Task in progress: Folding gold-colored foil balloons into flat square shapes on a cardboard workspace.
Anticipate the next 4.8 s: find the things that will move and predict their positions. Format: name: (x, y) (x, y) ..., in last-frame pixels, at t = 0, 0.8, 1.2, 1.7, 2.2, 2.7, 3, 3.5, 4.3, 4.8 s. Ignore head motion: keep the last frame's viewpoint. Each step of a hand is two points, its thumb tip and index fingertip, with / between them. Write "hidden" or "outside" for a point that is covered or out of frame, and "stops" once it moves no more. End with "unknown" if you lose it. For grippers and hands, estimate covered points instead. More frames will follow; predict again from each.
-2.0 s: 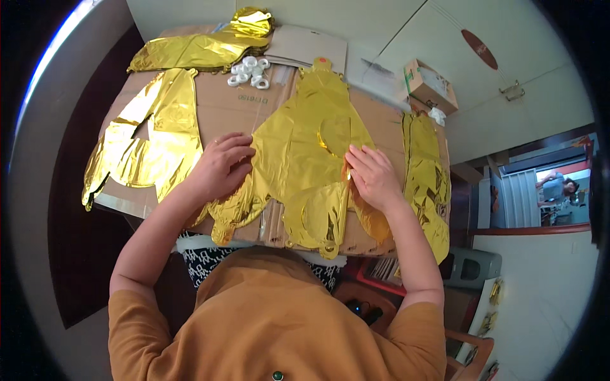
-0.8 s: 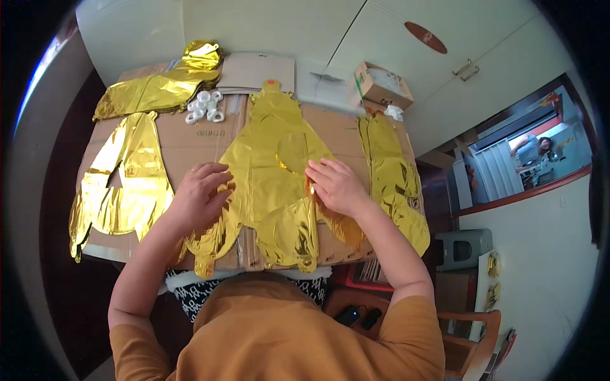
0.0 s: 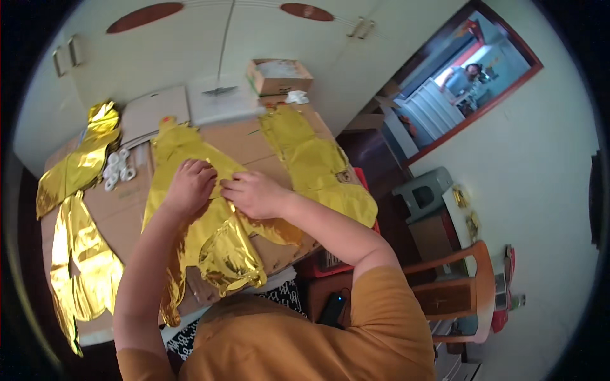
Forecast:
left hand: (212, 181)/(214, 171) (191, 187)/(192, 175) (161, 239)/(158, 226) (168, 242)/(163, 230) (169, 245)/(164, 231) (169, 245)/(164, 230) (166, 247)/(162, 230) (224, 229)/(211, 191) (234, 232)/(220, 189) (230, 227)/(214, 190)

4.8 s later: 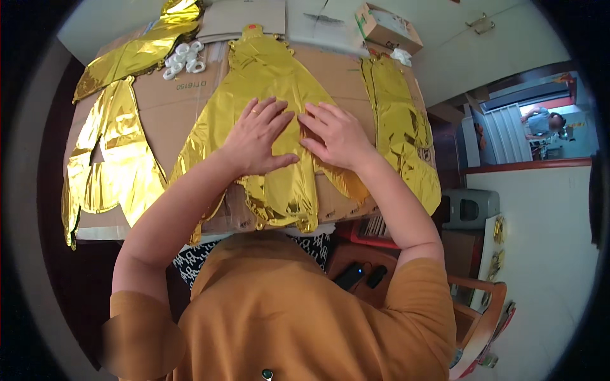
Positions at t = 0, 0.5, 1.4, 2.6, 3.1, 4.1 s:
left hand: (294, 156)/(290, 111) (293, 156)/(289, 112) (288, 158)/(282, 116) (270, 155)/(283, 113) (274, 148)/(286, 114) (275, 150)/(285, 113)
right hand: (305, 142)/(304, 116) (352, 158)/(372, 143) (290, 167)/(298, 157) (280, 43)/(289, 42) (275, 57)/(286, 51) (273, 55)/(276, 50)

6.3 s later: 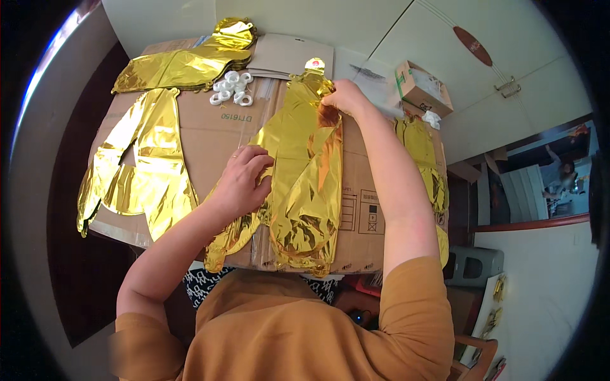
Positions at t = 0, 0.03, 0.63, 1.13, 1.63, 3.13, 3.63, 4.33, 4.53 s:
left hand: (265, 178)/(270, 159) (266, 178)/(270, 160) (307, 173)/(315, 153) (311, 170)/(314, 152) (313, 169)/(314, 148) (310, 165)/(312, 147) (333, 151)/(339, 143) (333, 158)/(335, 139) (331, 160)/(333, 138)
right hand: (324, 104)/(328, 99) (325, 104)/(329, 98) (323, 104)/(326, 97) (325, 98)/(331, 88) (344, 168)/(348, 148) (324, 177)/(339, 143) (322, 178)/(337, 145) (331, 253)/(339, 216) (368, 279)/(362, 254)

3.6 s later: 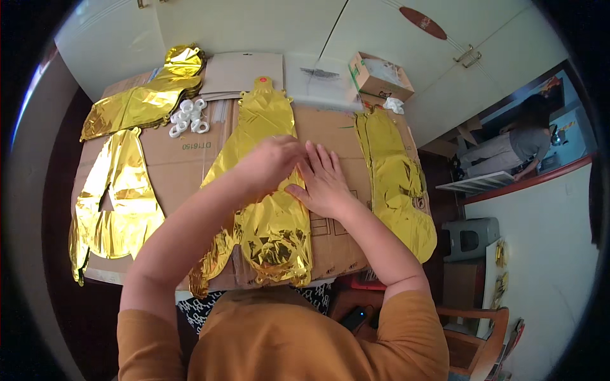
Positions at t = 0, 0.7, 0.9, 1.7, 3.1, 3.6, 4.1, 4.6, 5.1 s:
left hand: (295, 159)/(299, 150) (297, 166)/(296, 146) (296, 168)/(294, 146) (299, 168)/(297, 146) (299, 174)/(296, 147) (296, 157)/(293, 134) (297, 155)/(296, 132) (297, 154)/(295, 132) (298, 147)/(297, 128)
right hand: (290, 188)/(300, 152) (313, 259)/(313, 221) (353, 278)/(342, 255) (318, 218)/(313, 198) (294, 223)/(300, 193) (295, 225)/(300, 193) (301, 239)/(302, 209) (315, 253)/(312, 232) (295, 208)/(296, 181)

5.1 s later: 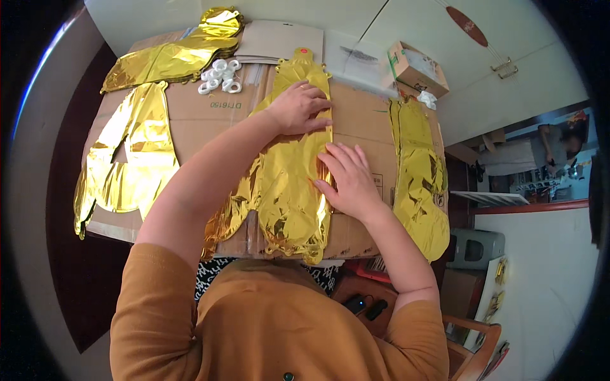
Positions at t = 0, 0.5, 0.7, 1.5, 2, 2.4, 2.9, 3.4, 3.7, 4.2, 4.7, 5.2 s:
left hand: (329, 121)/(330, 103) (217, 185)/(196, 159) (206, 216)/(176, 193) (237, 199)/(229, 189) (253, 167)/(259, 147) (267, 171)/(274, 139) (265, 151)/(272, 134) (266, 125)/(270, 104) (266, 127)/(271, 99) (270, 134)/(272, 93) (269, 125)/(270, 91) (266, 120)/(262, 102)
right hand: (318, 182)/(323, 155) (320, 179)/(321, 151) (317, 177)/(316, 147) (310, 184)/(306, 156) (325, 168)/(309, 152) (317, 163)/(310, 144) (268, 214)/(261, 188) (267, 217)/(261, 189) (266, 198)/(265, 168) (266, 235)/(261, 206) (267, 239)/(259, 212) (266, 240)/(260, 214)

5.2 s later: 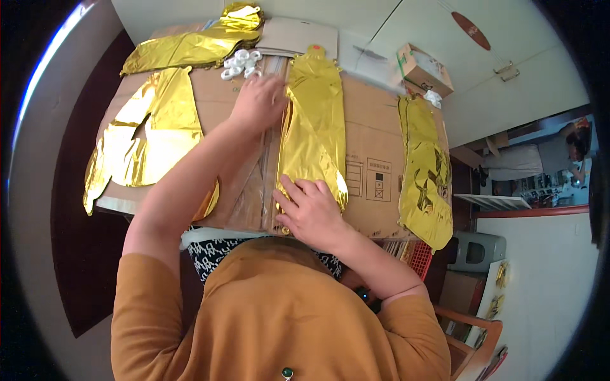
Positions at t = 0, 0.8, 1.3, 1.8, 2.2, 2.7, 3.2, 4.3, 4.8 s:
FALL printed packaging card: (298, 36) (298, 36) (298, 36) (298, 36) (298, 36) (303, 36) outside (319, 135) (319, 137)
left hand: (289, 107)/(286, 90) (298, 112)/(296, 97) (293, 120)/(295, 99) (295, 122)/(296, 98) (297, 122)/(300, 98) (296, 120)/(298, 98) (274, 47)/(268, 41) (282, 137)/(289, 117) (282, 144)/(291, 133)
right hand: (282, 218)/(279, 192) (283, 220)/(279, 193) (294, 203)/(289, 179) (289, 202)/(285, 178) (310, 49)/(318, 42) (304, 48)/(303, 48) (354, 12)/(355, 7) (361, 156)/(367, 160) (359, 157)/(364, 162)

